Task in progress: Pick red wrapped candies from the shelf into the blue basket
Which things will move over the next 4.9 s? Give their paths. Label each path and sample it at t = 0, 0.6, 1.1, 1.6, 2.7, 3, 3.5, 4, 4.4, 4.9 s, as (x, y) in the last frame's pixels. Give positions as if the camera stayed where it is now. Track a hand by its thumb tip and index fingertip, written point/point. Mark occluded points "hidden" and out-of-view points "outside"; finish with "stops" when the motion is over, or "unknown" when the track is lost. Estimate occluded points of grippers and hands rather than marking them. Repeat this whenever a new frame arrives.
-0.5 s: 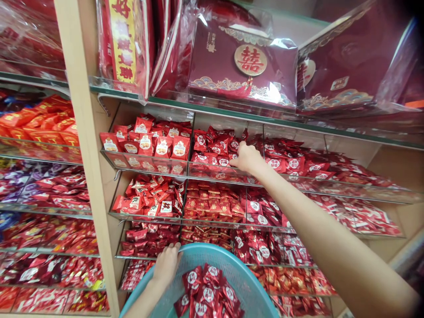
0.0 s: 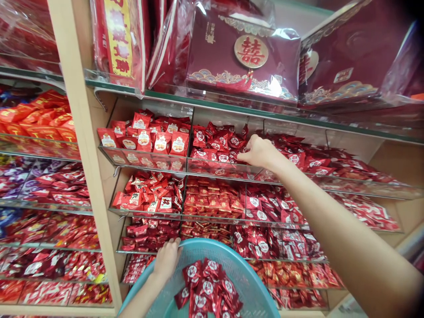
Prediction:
blue plastic basket: (200, 290) (199, 302) (200, 306) (199, 307) (199, 307) (199, 307) (198, 312) outside outside outside
red wrapped candy: hidden (208, 244) (207, 254) (209, 253) (210, 249) (210, 249) (218, 252) (208, 265) (199, 272) hidden
left hand: (180, 246)/(180, 243) (180, 247)/(180, 243) (180, 246)/(178, 246) (203, 246)/(195, 258) (201, 243)/(196, 254) (201, 241)/(197, 253) (180, 242)/(176, 243) (184, 248)/(177, 245) (176, 251)/(169, 247) (172, 266)/(168, 259)
right hand: (238, 156)/(247, 147) (213, 249)/(219, 240) (212, 263)/(215, 255) (213, 258)/(217, 247) (215, 257)/(218, 268) (216, 256)/(220, 268) (222, 259)/(229, 269) (213, 269)/(219, 279) (204, 272)/(212, 283) (227, 276)/(228, 280)

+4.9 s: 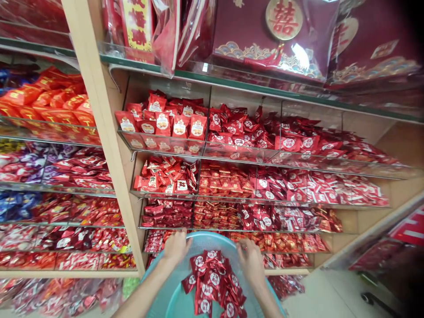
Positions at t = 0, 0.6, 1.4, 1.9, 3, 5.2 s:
blue plastic basket: (211, 286) (224, 278) (216, 271) (209, 248) (216, 279) (214, 285)
red wrapped candy: hidden hidden hidden hidden (238, 126) (234, 259)
left hand: (190, 237)/(185, 232) (210, 232)/(204, 229) (205, 230)/(200, 226) (202, 228)/(199, 224) (205, 230)/(202, 229) (205, 229)/(202, 229)
right hand: (238, 243)/(238, 246) (244, 236)/(242, 242) (240, 236)/(239, 240) (261, 147)/(257, 145) (241, 120)/(240, 122) (239, 253)/(243, 261)

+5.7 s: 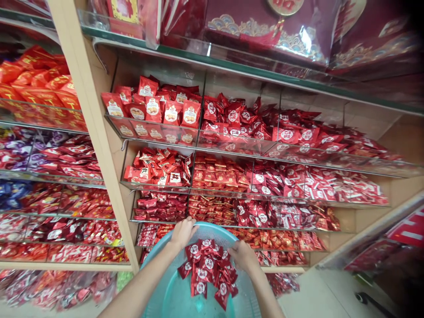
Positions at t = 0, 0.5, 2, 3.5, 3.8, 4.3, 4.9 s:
blue plastic basket: (204, 279) (203, 263) (210, 269) (210, 278) (210, 280) (210, 280) (206, 266)
red wrapped candy: hidden hidden (240, 106) (214, 257) (215, 259) (213, 258) hidden
right hand: (230, 249)/(232, 254) (230, 237)/(233, 245) (239, 107)/(244, 105) (215, 259)/(216, 249) (218, 267)/(214, 255) (215, 266)/(213, 253) (218, 228)/(219, 220)

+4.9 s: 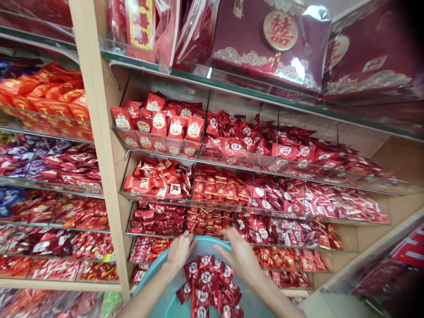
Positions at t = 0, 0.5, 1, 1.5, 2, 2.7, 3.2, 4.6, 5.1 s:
blue plastic basket: (204, 287) (202, 275) (203, 278) (205, 288) (209, 299) (210, 311) (211, 310) (204, 281) (203, 270)
red wrapped candy: (235, 147) (235, 147) (234, 145) (234, 142) (258, 124) (184, 295) (179, 291) hidden hidden
right hand: (218, 244)/(219, 235) (244, 144)/(245, 142) (231, 147)/(240, 141) (232, 144)/(239, 134) (253, 134)/(263, 123) (179, 292)/(189, 280) outside (236, 145)/(234, 146) (219, 138)/(219, 138)

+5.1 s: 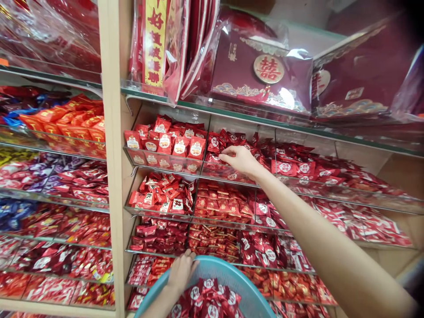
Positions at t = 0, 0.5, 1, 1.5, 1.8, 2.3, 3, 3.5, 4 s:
blue plastic basket: (205, 296) (206, 298) (208, 317) outside outside outside (204, 301) (205, 306) (208, 313)
red wrapped candy: (231, 160) (231, 158) (232, 177) (199, 299) (191, 301) hidden hidden hidden hidden
right hand: (220, 156)/(220, 156) (225, 157)/(225, 157) (243, 181)/(243, 180) (208, 291)/(206, 294) (198, 291)/(197, 293) (205, 269)/(202, 269) (228, 156)/(235, 152) (220, 162)/(232, 160) (225, 156)/(234, 162)

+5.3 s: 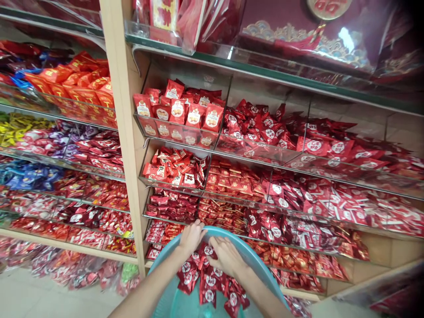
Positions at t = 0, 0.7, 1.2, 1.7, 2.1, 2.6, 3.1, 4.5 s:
blue plastic basket: (215, 283) (211, 263) (210, 257) (210, 255) (210, 257) (209, 262) (213, 278) (210, 256)
red wrapped candy: hidden hidden (231, 134) (232, 133) (238, 134) (247, 124) (232, 227) hidden
right hand: (210, 255)/(211, 250) (228, 192)/(222, 188) (235, 133)/(239, 125) (234, 133)/(240, 131) (240, 134)/(242, 128) (256, 121)/(259, 116) (238, 221)/(237, 218) (236, 221)/(235, 223)

